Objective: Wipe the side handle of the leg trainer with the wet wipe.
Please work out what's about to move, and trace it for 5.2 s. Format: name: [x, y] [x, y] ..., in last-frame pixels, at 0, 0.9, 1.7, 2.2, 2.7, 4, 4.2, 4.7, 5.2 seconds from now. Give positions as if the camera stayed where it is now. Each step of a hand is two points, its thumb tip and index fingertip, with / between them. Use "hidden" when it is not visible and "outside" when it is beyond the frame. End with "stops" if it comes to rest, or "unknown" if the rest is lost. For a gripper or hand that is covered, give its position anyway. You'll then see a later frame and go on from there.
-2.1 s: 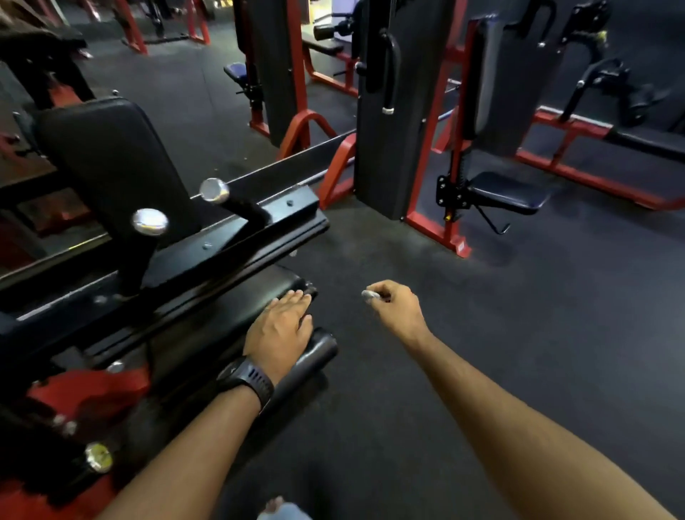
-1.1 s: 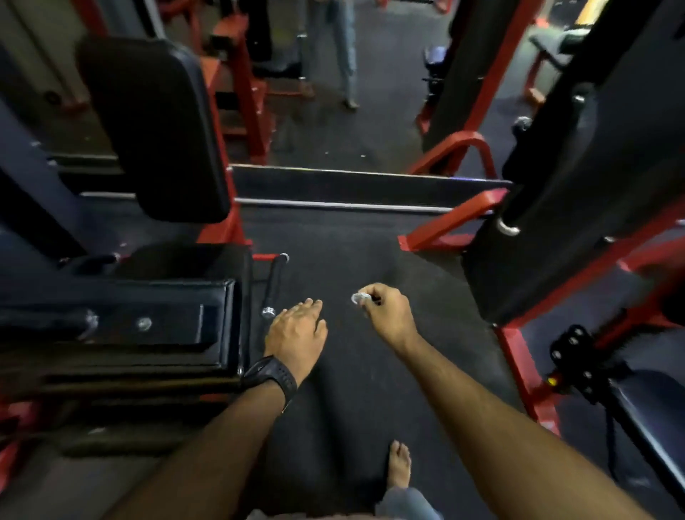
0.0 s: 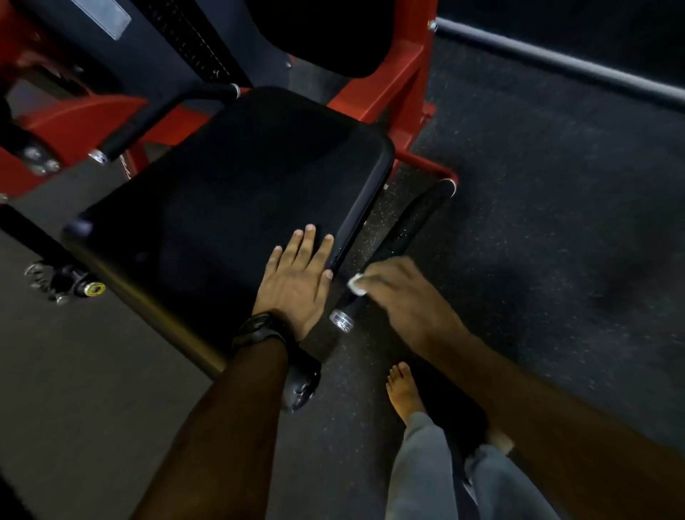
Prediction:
small white wet wipe: [355, 284] [396, 276] [348, 282] [358, 260] [361, 271] [398, 266] [387, 281] [369, 249] [374, 232]
left hand: [324, 266]/[324, 231] [336, 256]/[332, 220] [332, 254]/[331, 222] [332, 254]/[330, 221] [332, 254]/[330, 220] [333, 254]/[332, 220] [340, 242]/[336, 206] stops
right hand: [374, 297]/[356, 275] [382, 292]/[384, 287] [379, 295]/[350, 280] [368, 252]/[348, 250] [375, 257]/[351, 252] [387, 275]/[390, 269] [384, 281]/[382, 276] [370, 286]/[364, 255] [394, 251]/[358, 226]

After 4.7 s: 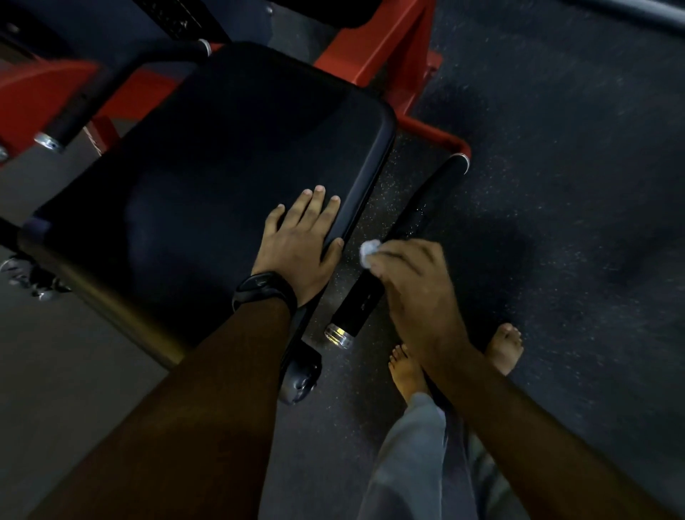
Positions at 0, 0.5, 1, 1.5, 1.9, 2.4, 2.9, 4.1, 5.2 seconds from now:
small white wet wipe: [369, 252] [375, 232] [367, 247] [411, 216] [409, 262] [414, 257] [401, 223] hidden [430, 218]
right hand: [372, 294]/[364, 260] [398, 254]/[356, 224] [395, 257]/[361, 236] [412, 251]/[408, 235] [412, 270]/[419, 249] [410, 258]/[411, 248] [402, 233]/[398, 227] [404, 235]/[375, 217] [428, 230]/[424, 228]

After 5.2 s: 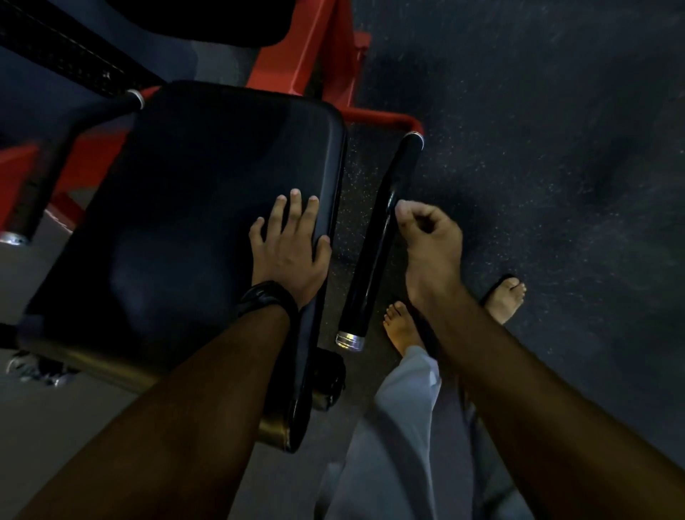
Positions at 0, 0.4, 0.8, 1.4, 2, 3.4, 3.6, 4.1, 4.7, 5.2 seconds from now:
small white wet wipe: [400, 206] [408, 205] [376, 229] [360, 235] [386, 178] [405, 205] [393, 201] [360, 236] [376, 206] [388, 182]
left hand: [321, 237]/[308, 199] [321, 238]/[307, 199] [318, 231]/[309, 196] [325, 213]/[318, 176] stops
right hand: [401, 218]/[398, 216] [401, 213]/[390, 210] [381, 237]/[375, 231] [365, 223]/[348, 221] [388, 205]/[381, 196] [404, 211]/[401, 202] [393, 215]/[389, 204] [376, 250]/[356, 234] [381, 190]/[354, 190] [401, 197]/[387, 184]

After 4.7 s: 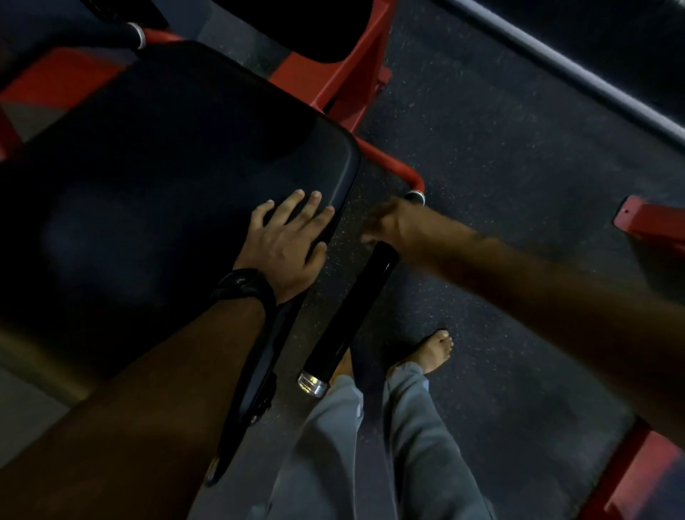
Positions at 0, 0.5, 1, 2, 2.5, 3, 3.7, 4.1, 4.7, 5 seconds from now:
small white wet wipe: [375, 256] [393, 237] [407, 254] [407, 225] [373, 245] [389, 232] [408, 215] [417, 224] [408, 245] [415, 233]
left hand: [319, 242]/[322, 203] [320, 242]/[322, 205] [320, 245]/[322, 205] [327, 232]/[329, 183] stops
right hand: [382, 240]/[355, 229] [400, 255]/[391, 239] [404, 256]/[399, 253] [408, 232]/[403, 230] [385, 236]/[367, 240] [381, 215]/[377, 219] [413, 218]/[408, 217] [416, 235]/[407, 235] [397, 239]/[394, 233] [407, 234]/[402, 227]

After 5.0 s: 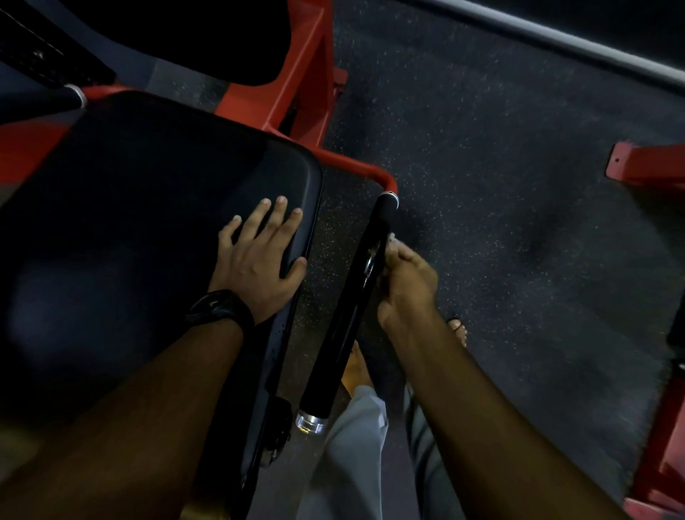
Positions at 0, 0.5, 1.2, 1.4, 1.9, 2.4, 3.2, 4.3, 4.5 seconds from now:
small white wet wipe: [392, 238] [377, 218] [363, 221] [367, 215] [378, 198] [394, 226] [389, 229] hidden hidden
right hand: [383, 241]/[378, 234] [384, 217]/[379, 212] [370, 213]/[357, 220] [368, 205]/[357, 206] [391, 205]/[385, 198] [386, 227]/[379, 217] [386, 239]/[380, 230] [367, 202]/[358, 204] [377, 192]/[367, 185]

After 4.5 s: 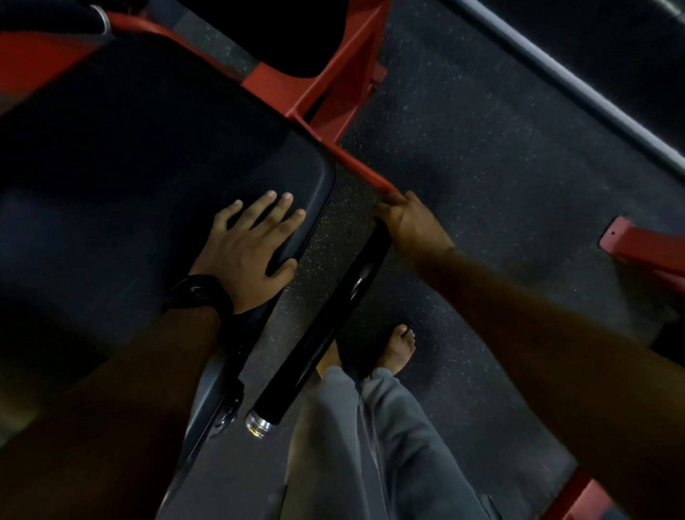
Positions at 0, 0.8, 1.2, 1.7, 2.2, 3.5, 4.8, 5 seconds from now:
small white wet wipe: hidden [213, 117] [9, 77] outside outside outside outside outside
left hand: [290, 258]/[294, 207] [120, 172]/[107, 144] outside outside outside outside [39, 133]/outside [38, 132]/outside
right hand: [385, 214]/[377, 203] [217, 109]/[214, 118] [1, 68]/outside outside outside outside outside outside

